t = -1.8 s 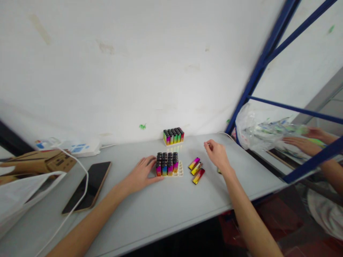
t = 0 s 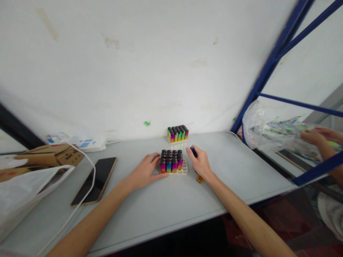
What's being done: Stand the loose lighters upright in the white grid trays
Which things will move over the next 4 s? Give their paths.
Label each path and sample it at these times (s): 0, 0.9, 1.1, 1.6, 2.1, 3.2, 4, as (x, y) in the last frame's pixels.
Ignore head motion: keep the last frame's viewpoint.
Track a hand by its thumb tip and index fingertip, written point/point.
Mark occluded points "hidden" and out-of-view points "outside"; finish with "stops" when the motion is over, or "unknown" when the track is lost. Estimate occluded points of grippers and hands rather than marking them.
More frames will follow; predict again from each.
blue and gold lighter: (194, 152) (183, 164) (181, 164) (179, 167) stops
red and gold lighter: (200, 178) (200, 178) (200, 178) (200, 178) (209, 176) (198, 149) (190, 155)
right hand: (187, 148)/(192, 156) (179, 168)/(190, 171) (178, 168)/(188, 171) (197, 155)/(201, 162) (200, 171)/(206, 160) (190, 145)/(197, 156) (186, 150)/(191, 159)

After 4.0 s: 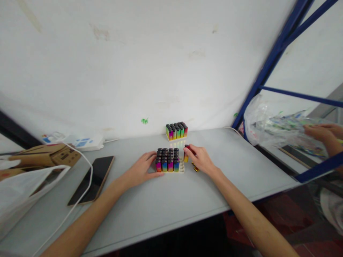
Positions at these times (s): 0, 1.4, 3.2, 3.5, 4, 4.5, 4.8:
red and gold lighter: (187, 153) (180, 151) stops
magenta and gold lighter: (193, 165) (199, 152) (196, 141) (191, 151) (182, 157) stops
silver and gold lighter: (196, 169) (196, 169) (196, 169) (196, 169) (197, 167) (198, 165) (194, 151)
right hand: (184, 148)/(189, 156) (197, 150)/(201, 150) (190, 139)/(192, 147) (187, 145)/(192, 155) (178, 156)/(187, 160) (198, 158)/(204, 154) (191, 146)/(195, 151)

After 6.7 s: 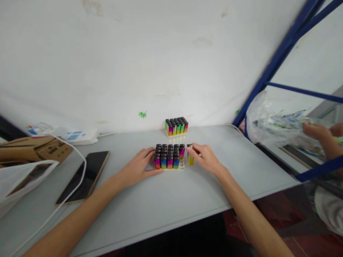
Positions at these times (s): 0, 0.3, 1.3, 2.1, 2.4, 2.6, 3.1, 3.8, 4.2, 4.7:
white grid tray: (169, 164) (169, 164) (179, 147) (177, 142) (174, 155) (172, 158) stops
white grid tray: (177, 133) (177, 133) (177, 133) (177, 133) (172, 140) (171, 143) (171, 144) (170, 145) (181, 144) (194, 142)
silver and gold lighter: (191, 155) (184, 158) (182, 151) stops
bunch of green, pink and gold lighters: (176, 126) (176, 126) (176, 126) (176, 126) (171, 132) (170, 134) (170, 135) (169, 136) (168, 136) (193, 137)
bunch of blue, pink and gold lighters: (168, 156) (168, 156) (178, 141) (177, 136) (174, 148) (172, 152) stops
left hand: (162, 171)/(161, 154) (162, 171)/(162, 154) (175, 151)/(169, 143) (177, 147)/(173, 134) (170, 158)/(168, 143) (169, 161)/(164, 143) (162, 132)/(164, 130) (146, 128)/(155, 129) (149, 135)/(151, 133) (174, 160)/(172, 138)
right hand: (186, 149)/(195, 157) (182, 155)/(187, 160) (190, 141)/(190, 145) (186, 123)/(179, 124) (184, 134)/(175, 133) (187, 132)/(179, 130) unknown

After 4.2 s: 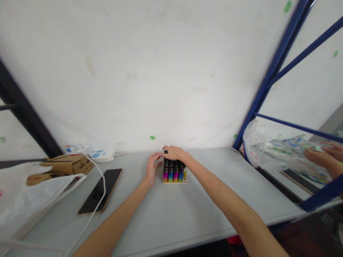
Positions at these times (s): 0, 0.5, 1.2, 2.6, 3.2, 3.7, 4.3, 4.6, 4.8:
white grid tray: (175, 178) (176, 178) (153, 163) stops
white grid tray: (185, 164) (197, 163) (198, 172) (185, 170) (179, 169) stops
bunch of green, pink and gold lighters: (174, 156) (197, 158) (198, 166) (189, 163) (187, 168) (187, 171) (187, 170) stops
bunch of blue, pink and gold lighters: (174, 171) (176, 171) (153, 157) stops
left hand: (158, 155)/(159, 154) (178, 179)/(177, 159) (157, 164)/(152, 150) (189, 180)/(180, 157) (189, 180)/(179, 155) stops
right hand: (161, 151)/(164, 147) (187, 149)/(190, 151) (187, 163)/(192, 155) (179, 151)/(186, 156) (185, 154)/(182, 156) (179, 156)/(181, 160) (185, 156)/(185, 160) (189, 154)/(188, 161) (191, 154)/(189, 160)

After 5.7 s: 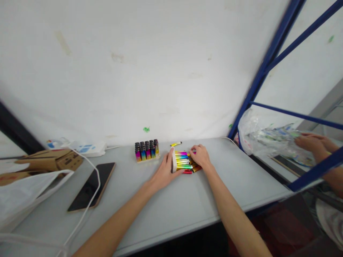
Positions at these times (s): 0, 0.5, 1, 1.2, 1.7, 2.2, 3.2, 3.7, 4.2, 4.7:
white grid tray: (174, 161) (174, 160) (173, 160) (173, 159) (174, 160) (176, 161) (176, 164) (165, 169) (169, 167) (133, 179)
bunch of green, pink and gold lighters: (185, 161) (187, 161) (189, 162) (188, 161) (190, 164) (198, 164) (199, 163) (200, 163) (199, 161) (205, 158)
left hand: (183, 170)/(174, 148) (183, 170)/(174, 148) (183, 170)/(173, 148) (182, 170)/(173, 148) (184, 171)/(173, 147) (185, 170)/(174, 148) (178, 175)/(176, 150) (167, 182)/(166, 155) (172, 179)/(170, 155) (141, 185)/(132, 173)
right hand: (191, 150)/(191, 151) (178, 144)/(177, 148) (194, 148)/(192, 150) (182, 145)/(178, 143) (184, 153)/(181, 156) (181, 155)/(176, 152) (182, 155)/(176, 151) (182, 157)/(180, 156) (174, 165)/(170, 161) (146, 155)/(147, 142)

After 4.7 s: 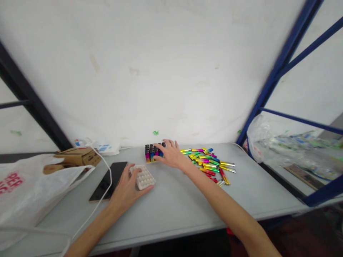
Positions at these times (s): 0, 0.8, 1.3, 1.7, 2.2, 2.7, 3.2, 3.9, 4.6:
white grid tray: (155, 160) (169, 163) (171, 163) (176, 164) (180, 163) stops
white grid tray: (143, 177) (146, 158) (152, 148) (156, 149) stops
bunch of blue, pink and gold lighters: (155, 153) (169, 155) (176, 158) (183, 161) (188, 161) (190, 163) (192, 163) (198, 163) (198, 164)
left hand: (149, 184)/(142, 172) (153, 161)/(141, 160) (161, 149)/(157, 142) (177, 165)/(173, 148) (184, 173)/(180, 149) (185, 174)/(179, 149) stops
right hand: (155, 156)/(156, 144) (163, 151)/(173, 148) (172, 148)/(179, 153) (178, 152)/(183, 154) (183, 148)/(187, 149) (180, 155)/(179, 155) (196, 151)/(194, 156) (182, 161)/(178, 160) (182, 158)/(181, 160)

